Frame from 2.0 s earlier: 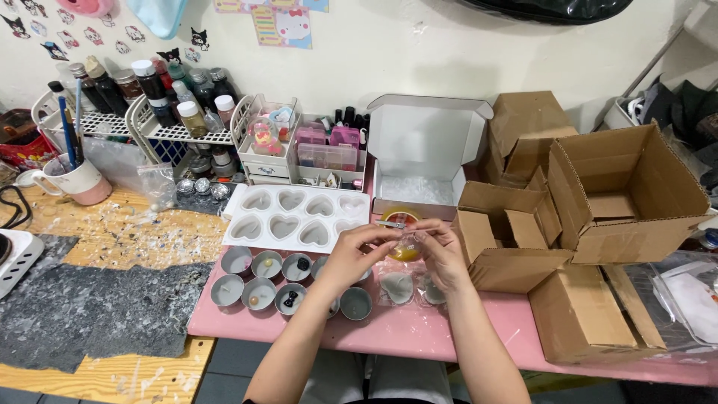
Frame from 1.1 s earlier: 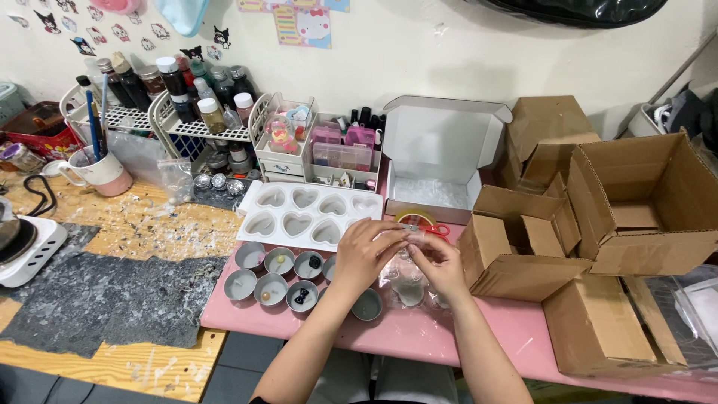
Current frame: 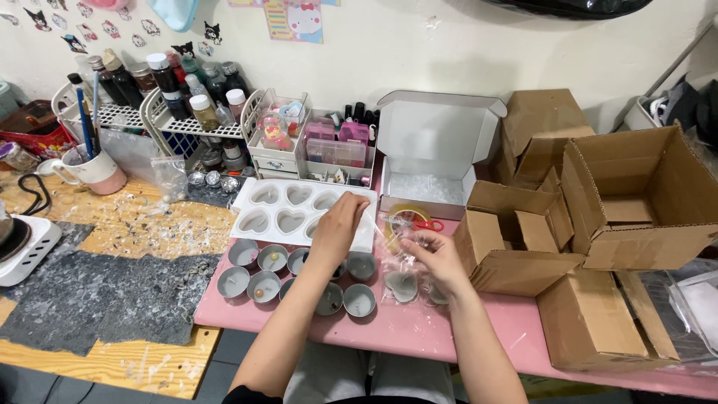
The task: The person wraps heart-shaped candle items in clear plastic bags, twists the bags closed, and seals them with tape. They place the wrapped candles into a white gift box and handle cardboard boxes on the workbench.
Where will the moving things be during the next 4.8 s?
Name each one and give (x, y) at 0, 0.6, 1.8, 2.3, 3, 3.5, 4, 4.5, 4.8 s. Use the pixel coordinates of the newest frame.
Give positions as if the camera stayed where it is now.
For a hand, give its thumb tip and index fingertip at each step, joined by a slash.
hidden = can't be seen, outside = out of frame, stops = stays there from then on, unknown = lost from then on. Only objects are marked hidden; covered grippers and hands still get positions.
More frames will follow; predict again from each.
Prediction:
gray heart-shaped candle: (265, 195) (265, 195) (265, 195) (265, 195) (262, 187) (263, 180) (269, 183) (272, 189) (264, 189)
small clear plastic bag: (402, 249) (411, 221) (383, 226) hidden hidden hidden hidden hidden hidden
left hand: (368, 208)/(362, 203) (361, 204)/(366, 212) (261, 216)/(248, 208) (254, 192)/(252, 200) (245, 182)/(242, 181) (247, 169)/(248, 172) (252, 171)/(258, 172) stops
right hand: (406, 247)/(402, 242) (433, 216)/(444, 204) (378, 229)/(375, 219) (278, 214)/(275, 200) (262, 170)/(270, 163) (261, 160)/(269, 159) (267, 163)/(272, 161) (258, 168)/(262, 160) (261, 188)/(261, 178)

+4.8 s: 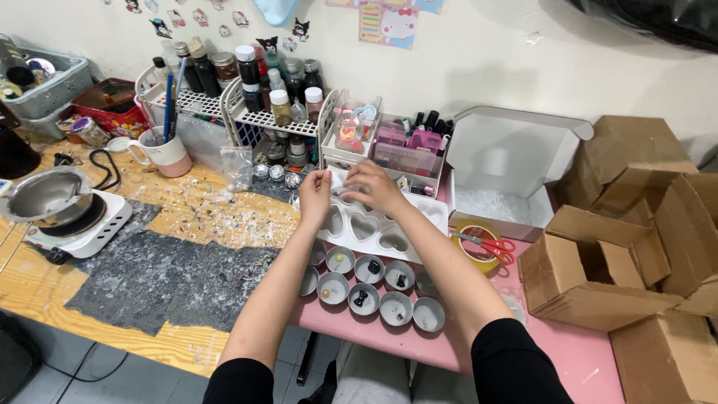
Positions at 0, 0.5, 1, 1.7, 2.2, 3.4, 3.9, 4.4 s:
gray heart-shaped candle: (347, 194) (349, 195) (365, 194) (388, 191) (451, 253) hidden hidden hidden
left hand: (328, 173)/(330, 175) (331, 174)/(329, 175) (331, 175)/(327, 177) (333, 188)/(324, 182) (438, 260)/(439, 245) (490, 219)/(499, 202) (484, 210)/(486, 204) (474, 200)/(480, 199)
right hand: (346, 193)/(347, 183) (346, 196)/(345, 186) (344, 200)/(344, 194) (401, 189)/(400, 185) (464, 246)/(464, 240) (513, 247)/(509, 237) stops

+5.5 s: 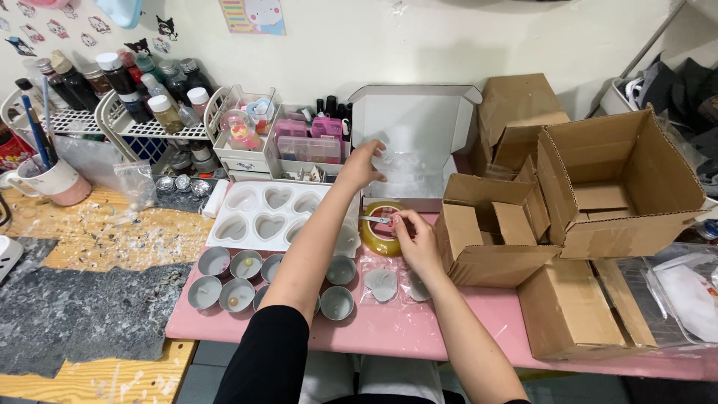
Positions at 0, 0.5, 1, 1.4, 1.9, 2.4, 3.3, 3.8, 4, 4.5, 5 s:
small clear printed plastic bag: (397, 165) (391, 171) (399, 225) (399, 223) (386, 218) (374, 254) (370, 257) (371, 253) (372, 241) (375, 250) (372, 256)
left hand: (383, 181)/(383, 150) (380, 163)/(382, 148) (365, 218)/(369, 206) (367, 229)/(371, 221) (351, 219)/(352, 213) (371, 236)/(371, 207) (361, 232)/(371, 216) (372, 240)/(368, 210) (362, 226)/(367, 207) (368, 231)/(373, 209) (362, 224)/(362, 220)
right hand: (396, 220)/(393, 216) (396, 218)/(395, 213) (409, 219)/(404, 214) (405, 228)/(407, 222) (410, 224)/(406, 219) (389, 238)/(392, 212) (383, 240)/(379, 232) (385, 241)/(381, 222) (371, 248)/(370, 226) (384, 236)/(381, 224) (381, 240)/(377, 229)

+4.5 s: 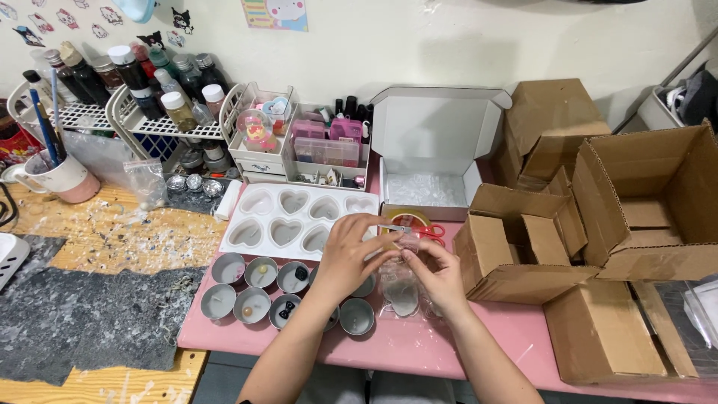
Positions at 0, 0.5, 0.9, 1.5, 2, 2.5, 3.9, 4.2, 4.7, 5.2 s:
small clear printed plastic bag: (399, 273) (395, 278) (395, 279) (396, 281) (404, 275) (407, 261) (397, 266) (398, 259) stops
left hand: (395, 255)/(400, 232) (386, 246)/(386, 242) (396, 257)/(386, 242) (377, 233)/(370, 231) (368, 224)/(364, 221) (365, 225)/(358, 218) (390, 248)/(394, 235) (389, 245)/(393, 233) (390, 247)/(389, 238) (394, 256)/(392, 244)
right hand: (407, 256)/(403, 242) (403, 260)/(400, 248) (406, 259)/(402, 249) (404, 260)/(399, 252) (406, 265)/(404, 250) (412, 250)/(411, 244) (408, 236)/(404, 232) (412, 233)/(406, 231) stops

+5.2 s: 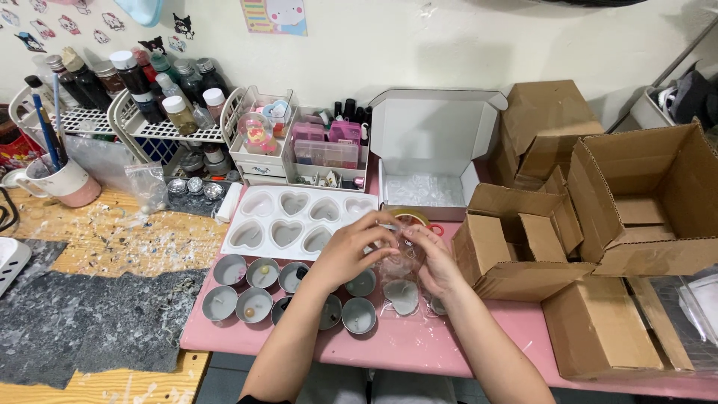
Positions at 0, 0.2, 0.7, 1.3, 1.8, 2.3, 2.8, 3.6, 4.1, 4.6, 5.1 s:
gray heart-shaped candle: (364, 250) (364, 250) (364, 250) (364, 250) (364, 250) (417, 223) (401, 242) (390, 266) stops
small clear printed plastic bag: (399, 256) (398, 263) (394, 270) (396, 260) (397, 261) (403, 256) (402, 262) (390, 275) (387, 273) (387, 280) (384, 278)
left hand: (396, 256)/(393, 244) (397, 261)/(395, 252) (391, 262)/(393, 255) (383, 258)/(385, 246) (381, 260)/(379, 250) (377, 258)/(378, 249) (389, 269)/(389, 259) (391, 268)/(388, 256) (388, 263)/(385, 253) (386, 266)/(382, 256) (383, 260)/(382, 252)
right hand: (412, 232)/(408, 233) (411, 234)/(406, 236) (406, 238)/(403, 240) (381, 258)/(379, 228) (373, 261)/(375, 241) (425, 224)/(430, 215) (416, 247)/(412, 234) (412, 259)/(407, 248) (398, 272)/(400, 250) (404, 277)/(411, 264) (410, 269)/(410, 261)

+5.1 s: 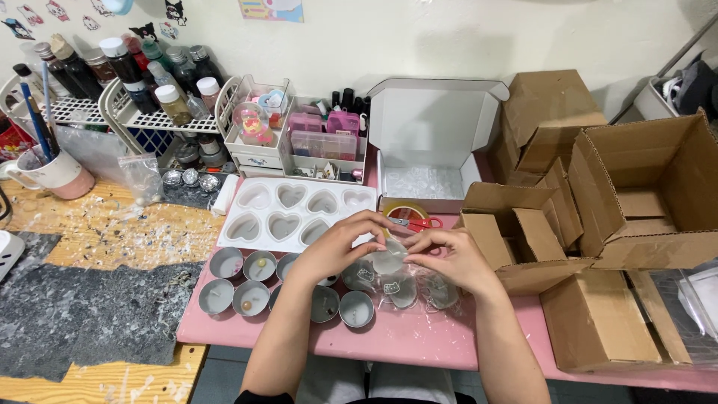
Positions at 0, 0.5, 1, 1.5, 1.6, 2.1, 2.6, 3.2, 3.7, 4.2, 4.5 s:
gray heart-shaped candle: (388, 257) (391, 254) (385, 265) (391, 253) (390, 251) (398, 256) (398, 255) (397, 254) (394, 249) (400, 246) (421, 277)
small clear printed plastic bag: (385, 269) (389, 265) (387, 267) (393, 240) (392, 241) (399, 247) (398, 247) (398, 246) (395, 245) (401, 242) (418, 272)
left hand: (384, 251)/(382, 244) (385, 246)/(384, 240) (388, 249)/(388, 240) (385, 228)/(371, 191) (383, 225)/(384, 207) (382, 223)/(386, 204) (378, 220)/(387, 217) (374, 219)/(385, 218) (386, 227)/(385, 203) (388, 228)/(394, 218) (393, 239)/(395, 226)
right hand: (410, 261)/(411, 252) (413, 251)/(411, 245) (395, 266)/(391, 247) (406, 238)/(422, 204) (406, 237)/(427, 196) (422, 225)/(419, 213) (425, 233)/(415, 228) (425, 233)/(414, 224) (413, 235)/(414, 220) (417, 228)/(412, 218) (419, 245)/(416, 231)

